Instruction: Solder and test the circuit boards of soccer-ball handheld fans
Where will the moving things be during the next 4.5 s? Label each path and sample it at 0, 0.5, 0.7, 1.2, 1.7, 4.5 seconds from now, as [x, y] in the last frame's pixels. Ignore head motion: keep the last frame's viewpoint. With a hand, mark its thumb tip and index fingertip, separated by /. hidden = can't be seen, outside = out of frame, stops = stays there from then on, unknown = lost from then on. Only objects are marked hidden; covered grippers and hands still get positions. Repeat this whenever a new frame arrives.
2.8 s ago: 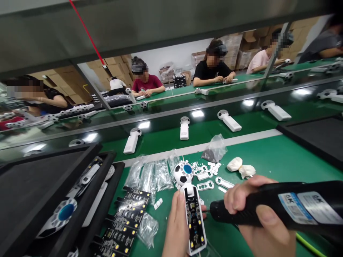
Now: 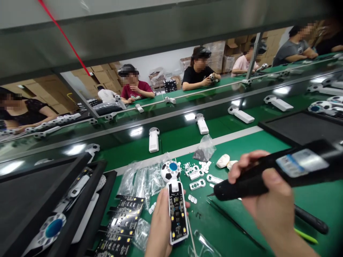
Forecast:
soccer-ball handheld fan with exposed circuit board: [176, 201] [174, 202] [169, 207] [167, 222] [167, 224] hidden
black electric screwdriver: [276, 171] [313, 179] [320, 181] [320, 181] [320, 181] hidden
black tweezers: [235, 223] [235, 223] [235, 223] [235, 223] [236, 243] hidden
left hand: [172, 190]/[182, 192] [174, 190]/[175, 183] [168, 200]/[169, 192] [166, 227]/[165, 216] [165, 233]/[163, 215] unknown

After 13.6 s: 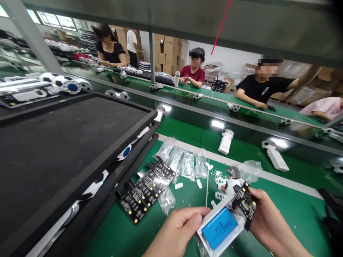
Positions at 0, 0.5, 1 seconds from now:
soccer-ball handheld fan with exposed circuit board: [226, 214] [230, 220] [236, 227]
left hand: [203, 213]/[215, 213] [163, 189]/[167, 182] [153, 191]/[158, 188]

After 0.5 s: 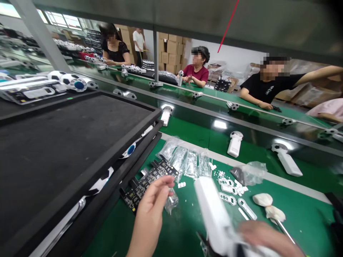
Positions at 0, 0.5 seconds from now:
soccer-ball handheld fan with exposed circuit board: [235, 221] [241, 229]
left hand: [166, 187]/[170, 181] [157, 189]/[162, 187]

